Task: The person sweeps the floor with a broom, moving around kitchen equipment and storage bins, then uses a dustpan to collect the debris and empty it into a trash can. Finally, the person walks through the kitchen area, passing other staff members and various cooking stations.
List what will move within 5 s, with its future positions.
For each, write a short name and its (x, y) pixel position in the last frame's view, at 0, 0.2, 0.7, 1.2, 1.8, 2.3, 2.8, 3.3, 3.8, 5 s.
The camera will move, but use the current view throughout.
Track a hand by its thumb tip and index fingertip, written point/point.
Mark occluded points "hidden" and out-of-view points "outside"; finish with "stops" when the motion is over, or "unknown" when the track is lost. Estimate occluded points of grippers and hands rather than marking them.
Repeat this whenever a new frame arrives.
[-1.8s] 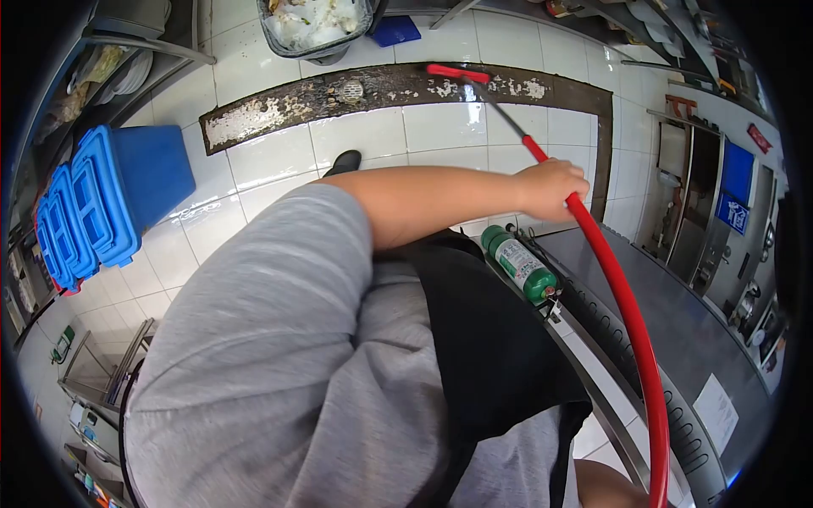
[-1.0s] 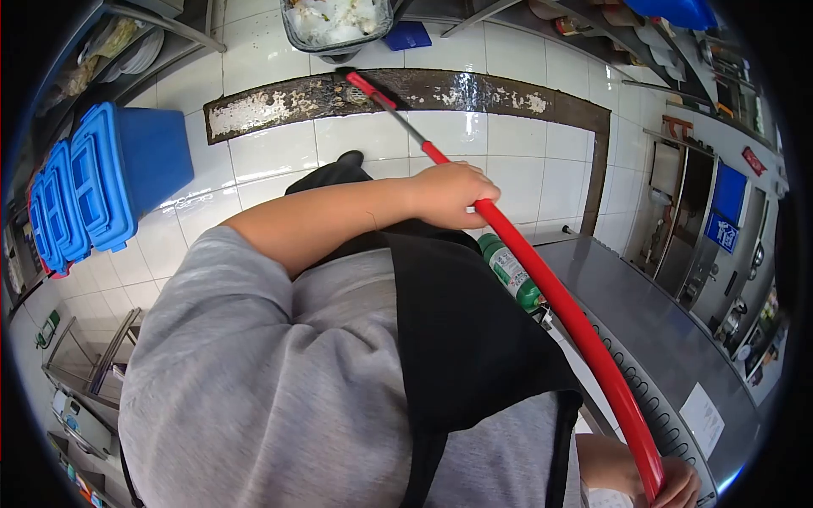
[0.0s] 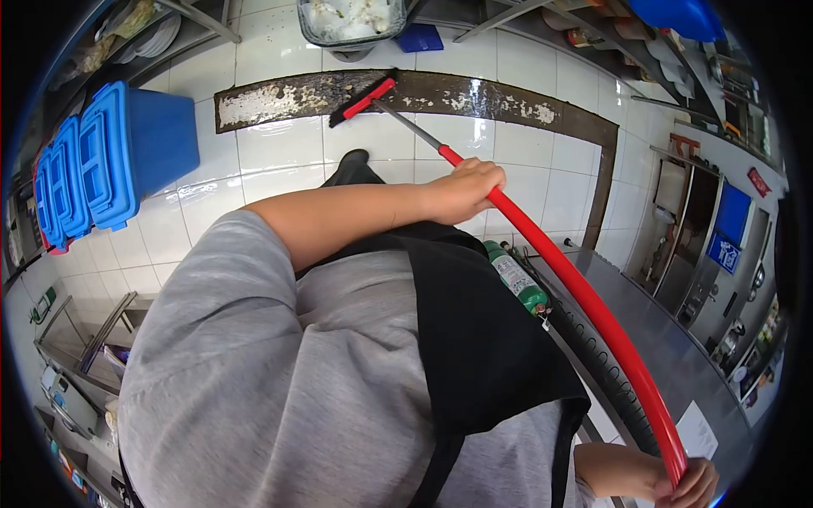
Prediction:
red-handled broom: (450, 155) (501, 161) (436, 157) (486, 154) (361, 159) (420, 166) (414, 167) (479, 155) (382, 153) (431, 152)
left hand: (494, 204)/(495, 190) (542, 221)/(540, 205) (483, 215)/(458, 208) (523, 220)/(517, 208) (411, 209)/(410, 194) (473, 224)/(472, 211) (475, 215)/(455, 206) (532, 215)/(515, 204) (447, 209)/(423, 198) (488, 218)/(473, 203)

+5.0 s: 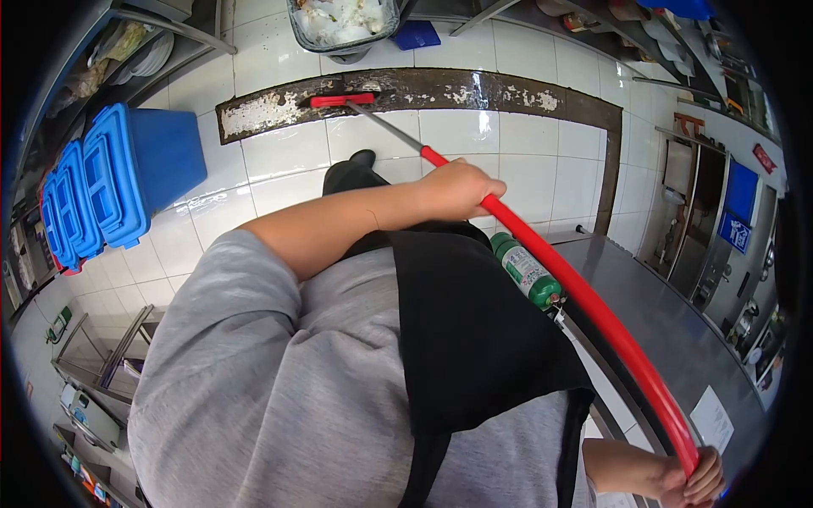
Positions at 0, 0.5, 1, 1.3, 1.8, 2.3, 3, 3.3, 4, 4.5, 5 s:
red-handled broom: (432, 156) (383, 148) (483, 159) (450, 154) (367, 165) (430, 167) (413, 158) (375, 131) (466, 142) (505, 170) (571, 150)
left hand: (495, 215)/(478, 201) (455, 183)/(437, 179) (545, 218)/(532, 208) (508, 204)/(504, 196) (441, 203)/(421, 198) (503, 222)/(481, 214) (485, 209)/(463, 202) (455, 171)/(433, 166) (517, 193)/(509, 185) (538, 229)/(529, 219) (575, 203)/(570, 193)

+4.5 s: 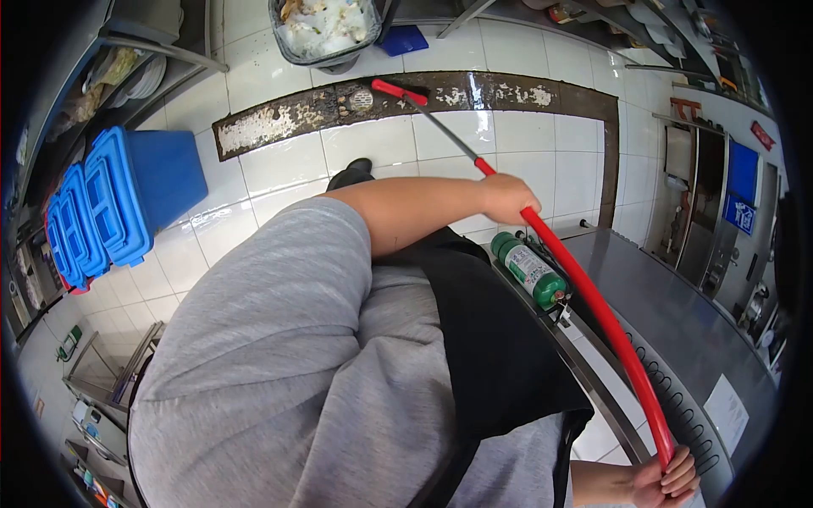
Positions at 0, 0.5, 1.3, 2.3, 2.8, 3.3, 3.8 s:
red-handled broom: (484, 166) (553, 140) (504, 134) (405, 161) (383, 169) (386, 161) (388, 154)
left hand: (529, 225)/(518, 215) (568, 196)/(562, 186) (543, 193)/(535, 187) (475, 224)/(463, 215) (436, 201)/(438, 190) unknown
right hand: (693, 496)/(671, 498) (665, 505)/(654, 479) unknown

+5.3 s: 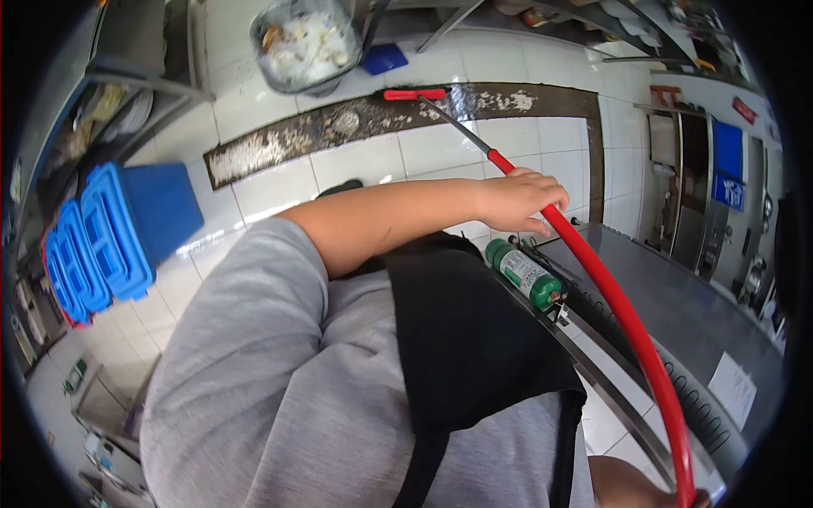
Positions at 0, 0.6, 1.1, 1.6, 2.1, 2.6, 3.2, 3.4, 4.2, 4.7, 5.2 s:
red-handled broom: (499, 160) (538, 156) (530, 177) (479, 178) (463, 195) (414, 271) (360, 298) (334, 304) (325, 286) (317, 279) (327, 267)
blue long-handled dustpan: (382, 58) (397, 44) (407, 38) (401, 38) (387, 51) (309, 131) (281, 140) (276, 141) (261, 141) (251, 143) (232, 153)
left hand: (540, 234)/(558, 206) (397, 12)/outside (411, 15)/(407, 1) (391, 19)/(396, 4) (387, 72)/(387, 64) (269, 185)/(269, 179) (247, 179)/(245, 173) (250, 178)/(249, 171) (236, 174)/(235, 167) (225, 175)/(224, 169) (198, 187)/(197, 180)

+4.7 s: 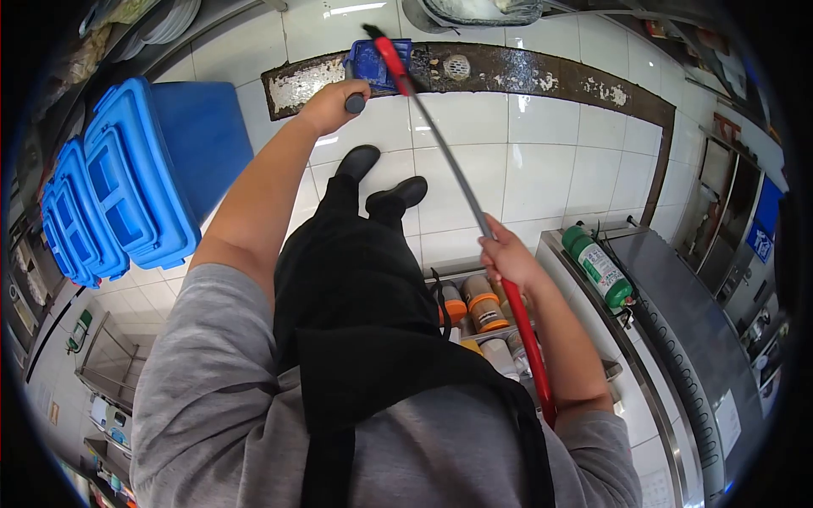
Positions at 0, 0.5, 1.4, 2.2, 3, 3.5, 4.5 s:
red-handled broom: (511, 290) (523, 276) (475, 301) (487, 295) (538, 281) (515, 298) (510, 315)
blue long-handled dustpan: (372, 69) (335, 77) (317, 88) (317, 88) (335, 78) (369, 73) hidden
left hand: (357, 109)/(360, 99) (302, 118)/(304, 108) (304, 119)/(306, 109) (295, 116)/(296, 105) (312, 112)/(312, 103) (371, 110)/(372, 98) (219, 326)/(221, 353)
right hand: (482, 244)/(484, 218) (496, 235)/(501, 208) (437, 255)/(438, 220) (450, 245)/(450, 213) (517, 235)/(523, 203) (493, 261)/(500, 229) (499, 340)/(513, 316)

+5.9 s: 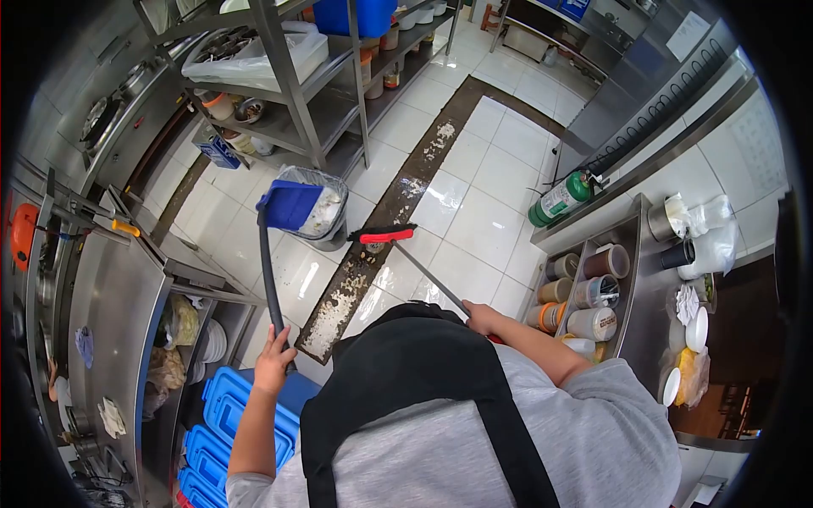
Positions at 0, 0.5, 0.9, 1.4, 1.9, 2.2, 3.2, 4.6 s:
red-handled broom: hidden (455, 299) (431, 279) (442, 281) (464, 290) (489, 302) (449, 91) (353, 90)
blue long-handled dustpan: (286, 207) (246, 214) (248, 209) (241, 214) (241, 268) (287, 298) (388, 155) (417, 128)
left hand: (287, 356)/(292, 356) (269, 354)/(273, 351) (275, 354)/(279, 351) (267, 345)/(266, 337) (246, 345)/(240, 347) (263, 342)/(257, 343) (374, 168)/(375, 161) (383, 123)/(372, 115)

